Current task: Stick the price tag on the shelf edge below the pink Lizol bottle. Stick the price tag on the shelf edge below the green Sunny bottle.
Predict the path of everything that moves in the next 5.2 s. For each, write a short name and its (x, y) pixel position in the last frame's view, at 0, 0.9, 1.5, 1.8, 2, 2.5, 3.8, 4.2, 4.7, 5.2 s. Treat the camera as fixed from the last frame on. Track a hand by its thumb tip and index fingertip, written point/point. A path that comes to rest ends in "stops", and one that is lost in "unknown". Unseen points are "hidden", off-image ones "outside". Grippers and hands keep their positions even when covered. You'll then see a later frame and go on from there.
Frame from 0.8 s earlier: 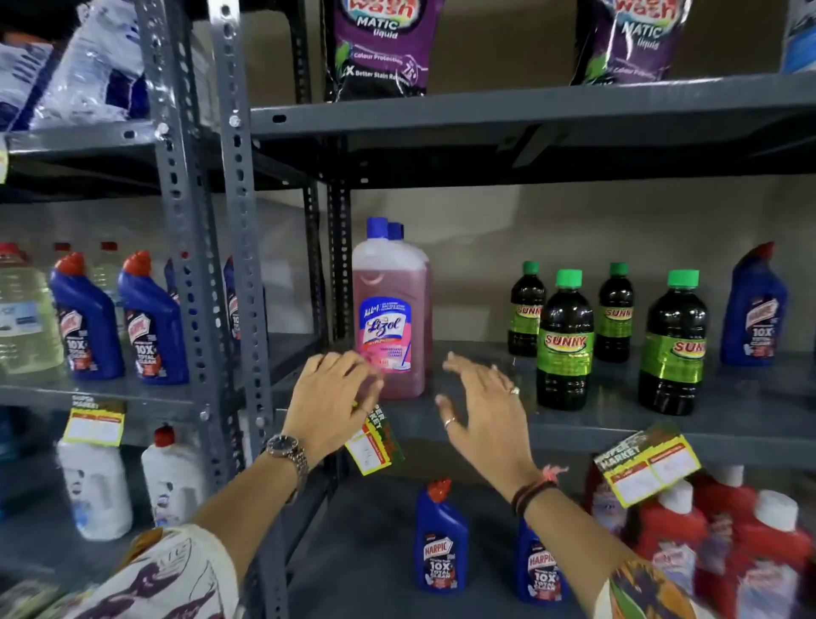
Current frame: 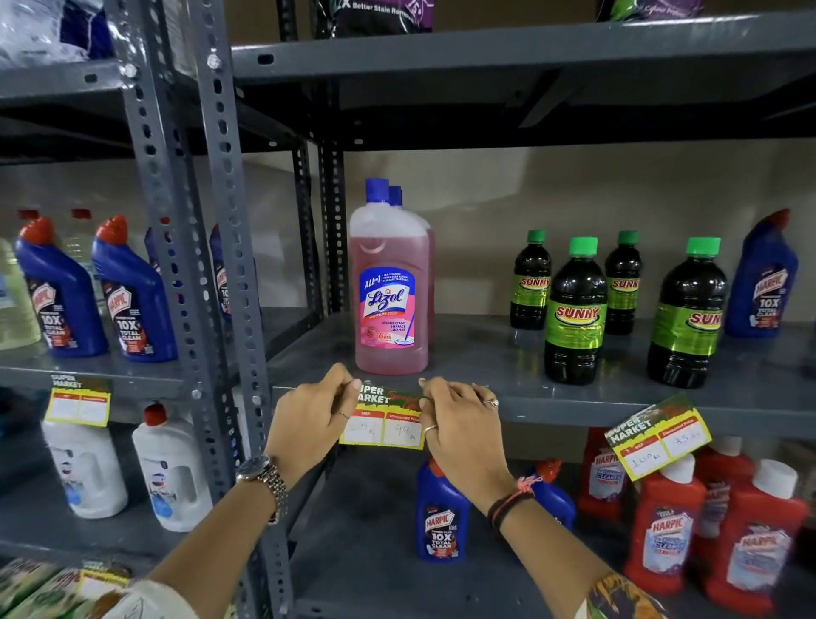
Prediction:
left hand: (354, 385)/(344, 396) (364, 397)/(356, 402) (374, 395)/(355, 392) (354, 399)/(353, 393) (369, 406)/(363, 379) (577, 433)/(570, 430) (633, 412)/(625, 413) (648, 412)/(624, 413) (626, 418)/(622, 403) (786, 438)/(763, 416)
right hand: (428, 402)/(425, 399) (425, 409)/(431, 406) (412, 401)/(425, 395) (437, 400)/(436, 389) (448, 392)/(452, 381) (709, 392)/(693, 383) (700, 421)/(711, 423) (675, 415)/(696, 403) (699, 414)/(712, 408) outside

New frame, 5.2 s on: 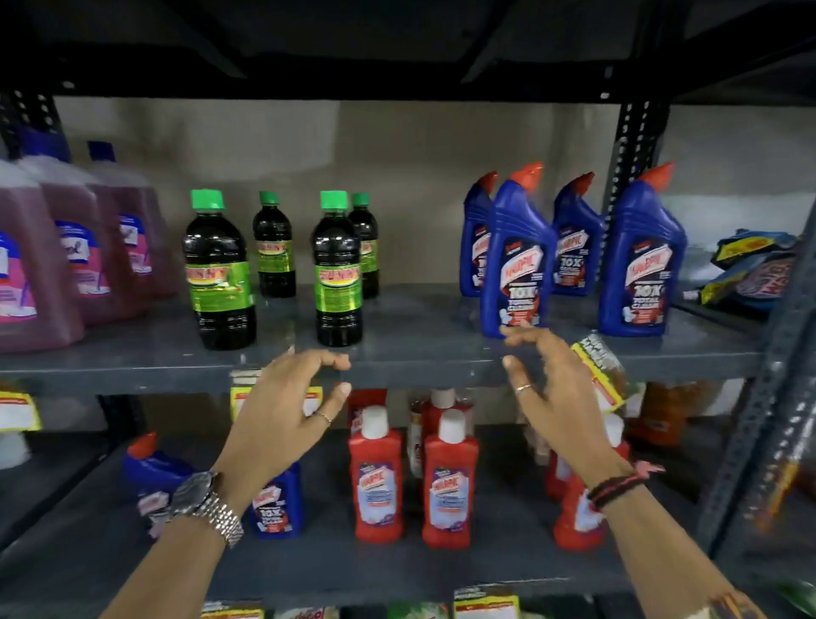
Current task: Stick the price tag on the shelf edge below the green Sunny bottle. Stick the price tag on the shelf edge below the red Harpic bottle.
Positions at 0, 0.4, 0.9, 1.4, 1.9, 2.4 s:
yellow supermarket price tag: (597, 373) (585, 374) (588, 379) (587, 402) (588, 389) (590, 389)
left hand: (347, 388)/(347, 369) (594, 363)/(585, 330) (570, 347)/(575, 350) (576, 368)/(576, 372) (589, 356)/(575, 355) (603, 362)/(581, 352)
right hand: (507, 359)/(506, 340) (639, 382)/(641, 360) (650, 363)/(650, 367) (640, 389)/(649, 385) (631, 370)/(648, 358) (624, 366)/(644, 353)

